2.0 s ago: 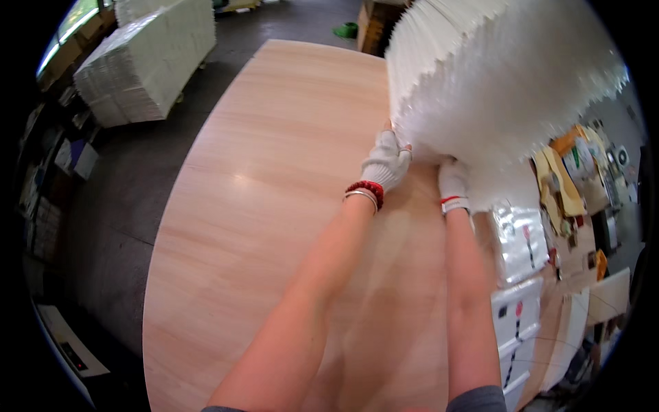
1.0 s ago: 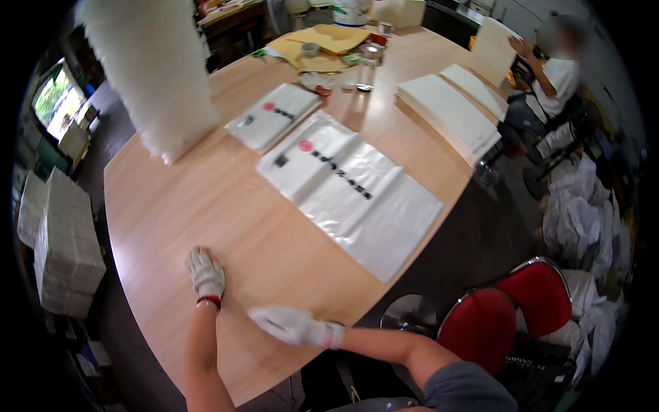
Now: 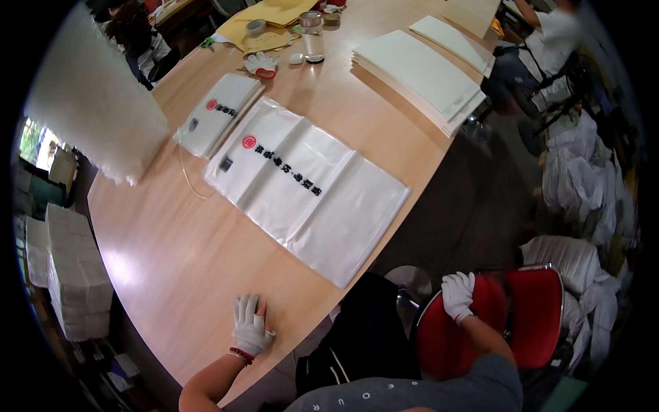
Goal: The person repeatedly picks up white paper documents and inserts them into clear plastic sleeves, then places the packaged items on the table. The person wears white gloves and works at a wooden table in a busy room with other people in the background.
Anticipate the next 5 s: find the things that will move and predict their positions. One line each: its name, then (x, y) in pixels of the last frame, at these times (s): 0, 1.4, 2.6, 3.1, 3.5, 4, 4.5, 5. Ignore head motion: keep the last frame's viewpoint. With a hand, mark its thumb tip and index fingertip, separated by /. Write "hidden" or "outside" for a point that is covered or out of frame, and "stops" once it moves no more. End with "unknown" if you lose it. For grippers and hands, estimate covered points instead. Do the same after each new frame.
stack of white paper documents: (417, 79) (417, 79) (411, 90) (395, 105) (412, 101) stops
left hand: (265, 324)/(263, 306) (351, 304)/(345, 297) (366, 327)/(366, 333) (361, 321)/(351, 324) (391, 320)/(381, 323) (396, 313)/(391, 316) (390, 311)/(387, 312) (334, 277)/(322, 275)
right hand: (445, 286)/(446, 279) (427, 246)/(430, 241) (435, 59)/(444, 65) (416, 68)/(424, 76) (424, 87)/(426, 72) (413, 239)/(409, 238) (457, 267)/(452, 260) (390, 167)/(386, 159)

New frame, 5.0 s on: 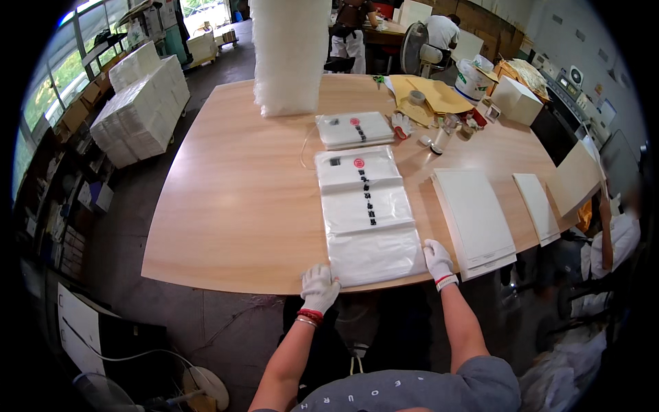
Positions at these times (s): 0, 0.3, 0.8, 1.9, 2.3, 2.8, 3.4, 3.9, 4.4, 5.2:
clear printed plastic sleeve: (368, 214) (368, 214) (363, 215) (364, 220) (378, 232) (375, 234) (373, 234) (384, 243) (372, 248) (375, 319)
white paper document: (474, 217) (474, 217) (474, 217) (474, 217) (475, 220) (465, 250) (444, 265) (409, 276) (375, 296) (375, 319)
left hand: (333, 280)/(328, 271) (366, 269)/(362, 261) (370, 263)/(367, 260) (392, 224)/(389, 208) (382, 269)/(377, 250) (445, 273)/(447, 276) (421, 316)/(423, 287) (433, 296)/(439, 276) (334, 288)/(331, 271) (338, 386)/(340, 378)
right hand: (425, 249)/(427, 243) (427, 253)/(425, 250) (422, 255)/(421, 252) (373, 262)/(369, 255) (465, 267)/(477, 247) (458, 294)/(461, 289) (443, 300)/(446, 287) (417, 302)/(419, 285) (421, 277)/(430, 255) (419, 374)/(411, 366)

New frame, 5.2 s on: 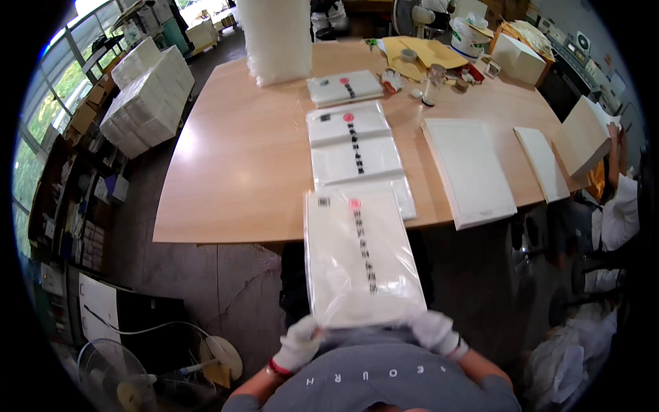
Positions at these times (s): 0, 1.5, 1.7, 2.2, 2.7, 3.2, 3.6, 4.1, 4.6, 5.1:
clear printed plastic sleeve: (362, 263) (253, 191) stops
white paper document: (362, 263) (253, 188) stops
clear printed plastic sleeve: (355, 149) (355, 149) (358, 157) (358, 154) (358, 160) (364, 164) (357, 169) (357, 169) (364, 177) (382, 149)
white paper document: (468, 169) (468, 169) (468, 169) (468, 169) (468, 169) (473, 170) (460, 201) (428, 216) (447, 200) (397, 211)
left hand: (324, 332)/(325, 323) (355, 222)/(352, 217) (369, 196)/(365, 193) (338, 160)/(341, 162) (370, 155)/(369, 141) (359, 215)/(362, 199) (423, 228)/(434, 231) (419, 285)/(420, 249) (385, 163)/(390, 158) (402, 196)/(404, 184)
right hand: (410, 327)/(404, 319) (389, 260)/(384, 258) (390, 259)/(385, 256) (380, 196)/(383, 194) (363, 207)/(367, 201) (456, 226)/(468, 197) (442, 243)/(445, 234) (423, 243)/(423, 234) (444, 254)/(453, 234) (410, 200)/(420, 184)

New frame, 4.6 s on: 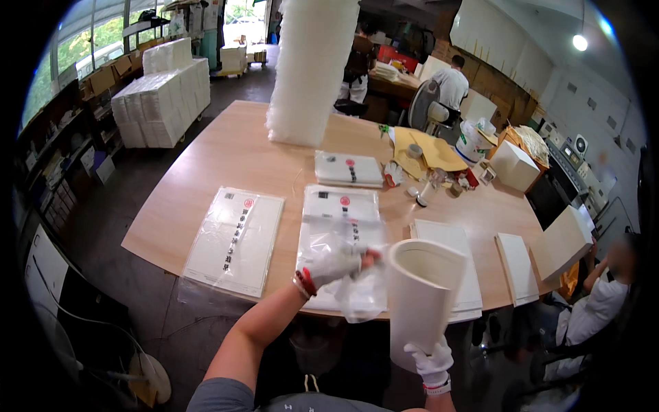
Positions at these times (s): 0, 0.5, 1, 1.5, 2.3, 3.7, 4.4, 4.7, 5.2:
clear printed plastic sleeve: (345, 263) (367, 239) (342, 242) (338, 291) (332, 333) (235, 244) stops
white paper document: (420, 301) (367, 299) (334, 309) (333, 329) (331, 337) (236, 240) stops
clear printed plastic sleeve: hidden (342, 196) (342, 196) (342, 196) (342, 196) (342, 196) (346, 238) (353, 240) (356, 237)
left hand: (370, 257)/(375, 253) (377, 288)/(380, 276) (303, 262)/(306, 250) (282, 335)/(284, 330) (297, 383)/(297, 384) (199, 255)/(188, 253) (342, 287)/(341, 279) (343, 278)/(339, 275) (344, 239)/(347, 240)
right hand: (407, 348)/(420, 332) (383, 292)/(395, 279) (379, 276)/(388, 263) (371, 351)/(387, 327) (369, 378)/(363, 376) (261, 290)/(263, 281) (315, 340)/(312, 335) (349, 319)/(341, 319) (359, 282)/(365, 273)

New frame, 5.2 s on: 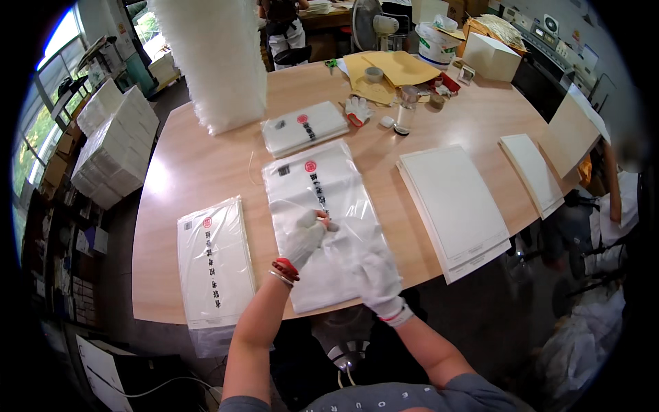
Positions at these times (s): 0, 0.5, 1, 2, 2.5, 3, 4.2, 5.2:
clear printed plastic sleeve: (326, 227) (327, 245) (337, 244) (337, 241) (323, 259) (332, 228) (334, 344) (217, 272)
white paper document: (453, 207) (453, 207) (461, 205) (433, 278) (362, 271) (350, 274) (335, 342) (216, 265)
left hand: (321, 221)/(325, 219) (326, 261)/(314, 234) (404, 318)/(407, 310) (349, 286)/(328, 259) (393, 289)/(396, 277) (310, 282)/(306, 273) (318, 405)/(322, 408) (234, 355)/(235, 353)
right hand: (354, 268)/(358, 256) (398, 293)/(397, 280) (462, 244)/(462, 240) (430, 316)/(430, 303) (411, 313)/(405, 301) (386, 262)/(391, 258) (438, 352)/(433, 343) (308, 336)/(311, 338)

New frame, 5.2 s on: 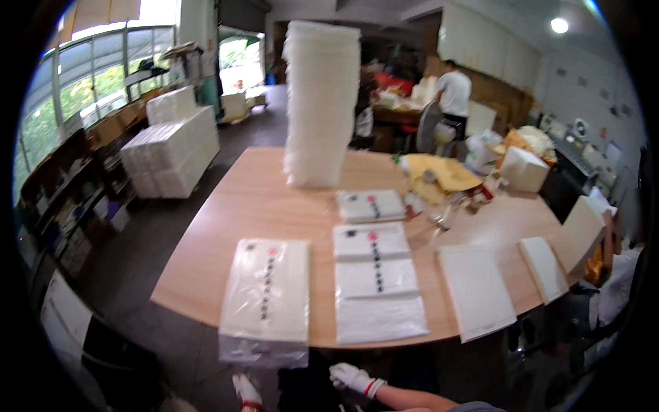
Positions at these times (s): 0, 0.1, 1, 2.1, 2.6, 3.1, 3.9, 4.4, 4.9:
clear printed plastic sleeve: (378, 282) (378, 282) (378, 282) (380, 281) (377, 278) (376, 284) (377, 294) stops
white paper document: (477, 288) (477, 288) (477, 288) (477, 288) (477, 288) (477, 288) (457, 334) (456, 326) (408, 345)
left hand: (242, 372)/(244, 371) (272, 375)/(269, 372) (319, 379)/(319, 369) (378, 302)/(376, 306) (379, 270)/(381, 269) (381, 310)/(381, 284) (430, 354)/(429, 351) (423, 375)/(429, 348) (424, 340)/(432, 324)
right hand: (330, 371)/(331, 374) (346, 368)/(346, 363) (413, 384)/(417, 384) (398, 336)/(391, 336) (405, 306)/(414, 298) (419, 352)/(420, 339) (455, 371)/(452, 369) (444, 354)/(444, 350) (421, 360)/(425, 350)

